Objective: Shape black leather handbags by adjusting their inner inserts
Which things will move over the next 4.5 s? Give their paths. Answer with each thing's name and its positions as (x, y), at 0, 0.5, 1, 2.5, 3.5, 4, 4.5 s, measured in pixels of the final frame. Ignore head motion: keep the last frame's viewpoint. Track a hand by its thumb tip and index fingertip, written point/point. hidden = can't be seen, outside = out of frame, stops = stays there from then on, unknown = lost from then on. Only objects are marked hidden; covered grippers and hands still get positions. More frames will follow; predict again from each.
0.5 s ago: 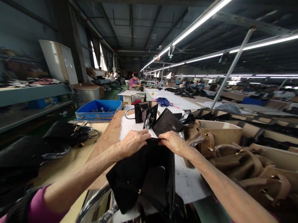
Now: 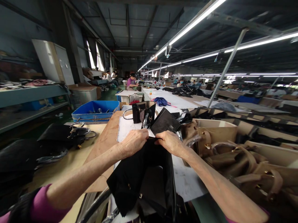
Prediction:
black leather handbag with plastic-wrapped handles: (143, 180) (144, 179) (144, 177) (148, 184) (145, 174) stops
left hand: (143, 138)/(146, 141) (142, 137)/(144, 141) (143, 137)/(144, 143) (131, 164)/(126, 169) (141, 143)/(148, 142) (145, 142)/(148, 141) (146, 140)/(149, 144)
right hand: (156, 142)/(158, 144) (153, 140)/(155, 139) (149, 138)/(152, 140) (153, 140)/(158, 145) (169, 153)/(174, 164) stops

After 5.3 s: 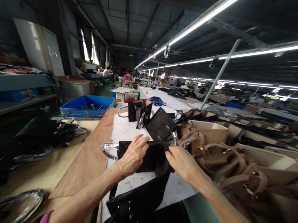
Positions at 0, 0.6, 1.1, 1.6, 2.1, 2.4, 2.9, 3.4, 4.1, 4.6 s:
black leather handbag with plastic-wrapped handles: (142, 177) (144, 176) (149, 174) (151, 174) (151, 175) (150, 176) (145, 173) (143, 172) (144, 171) (144, 169)
left hand: (142, 148)/(149, 150) (144, 140)/(147, 143) (151, 143)/(155, 139) (160, 145)/(162, 143) (165, 143)/(168, 143) (165, 144)/(168, 147) (136, 147)/(136, 149) (135, 146)/(136, 150) (147, 144)/(146, 148) (130, 146)/(129, 153)
right hand: (169, 151)/(172, 163) (172, 154)/(174, 163) (174, 151)/(180, 160) (176, 152)/(184, 158) (175, 152)/(184, 157) (171, 149)/(173, 152) (163, 146)/(163, 151) (157, 141)/(158, 146) (155, 142)/(159, 149) (152, 144)/(160, 150)

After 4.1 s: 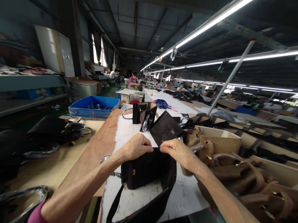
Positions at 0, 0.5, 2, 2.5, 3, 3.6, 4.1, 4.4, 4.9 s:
black leather handbag with plastic-wrapped handles: (148, 181) (149, 179) (188, 196) (160, 173) (143, 186) (143, 183) (149, 179) (154, 177) (148, 174)
left hand: (153, 151)/(151, 155) (135, 153)/(133, 160) (143, 186)/(141, 174) (128, 163)/(133, 153) (128, 149)/(134, 138) (137, 151)/(151, 150) (144, 144)/(142, 149) (148, 141)/(145, 145) (140, 137)/(139, 140)

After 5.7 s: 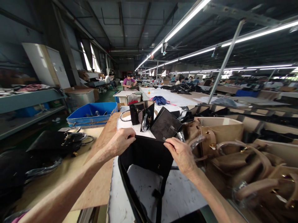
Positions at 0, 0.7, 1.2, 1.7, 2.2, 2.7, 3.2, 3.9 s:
black leather handbag with plastic-wrapped handles: (144, 175) (142, 174) (143, 173) (144, 172) (141, 175) (140, 177) (143, 178) (142, 197)
left hand: (133, 138)/(133, 142) (131, 140)/(130, 142) (129, 139)/(129, 141) (129, 138)/(130, 140) (131, 141)/(131, 132) (132, 142)/(132, 134) (132, 141)/(132, 134) (162, 152)/(165, 137)
right hand: (166, 143)/(165, 144) (148, 139)/(149, 143) (147, 139)/(148, 142) (147, 139)/(148, 143) (141, 139)/(141, 142) (145, 141)/(149, 145) (169, 145)/(170, 150) (173, 186)/(173, 178)

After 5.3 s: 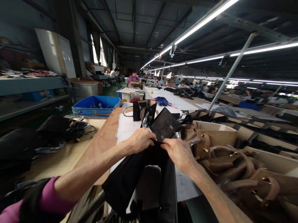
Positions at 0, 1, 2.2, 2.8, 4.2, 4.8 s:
black leather handbag with plastic-wrapped handles: (143, 183) (141, 178) (139, 179) (140, 179) (148, 181) (141, 178)
left hand: (153, 144)/(155, 145) (122, 160)/(126, 154) (125, 150)/(129, 151) (126, 150)/(128, 154) (143, 148)/(142, 154) (136, 148)/(132, 154)
right hand: (163, 145)/(164, 149) (150, 149)/(143, 144) (148, 146)/(152, 153) (151, 145)/(152, 151) (168, 159)/(167, 157) (164, 146)/(165, 151)

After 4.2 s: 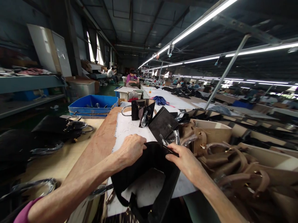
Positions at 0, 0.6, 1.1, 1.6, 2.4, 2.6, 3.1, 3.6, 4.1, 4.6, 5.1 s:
black leather handbag with plastic-wrapped handles: (148, 178) (142, 175) (141, 178) (144, 179) (144, 179) (145, 179) (145, 178) (142, 177) (139, 172) stops
left hand: (143, 146)/(142, 152) (136, 146)/(132, 152) (135, 149)/(133, 155) (142, 146)/(147, 147) (152, 147)/(157, 146) (158, 146)/(161, 147) (157, 144)/(158, 147) (154, 143)/(158, 142) (141, 144)/(143, 143) (145, 142)/(146, 145) (144, 142)/(144, 143)
right hand: (167, 156)/(166, 154) (163, 144)/(164, 149) (162, 151)/(159, 141) (165, 148)/(164, 153) (166, 147)/(163, 150) stops

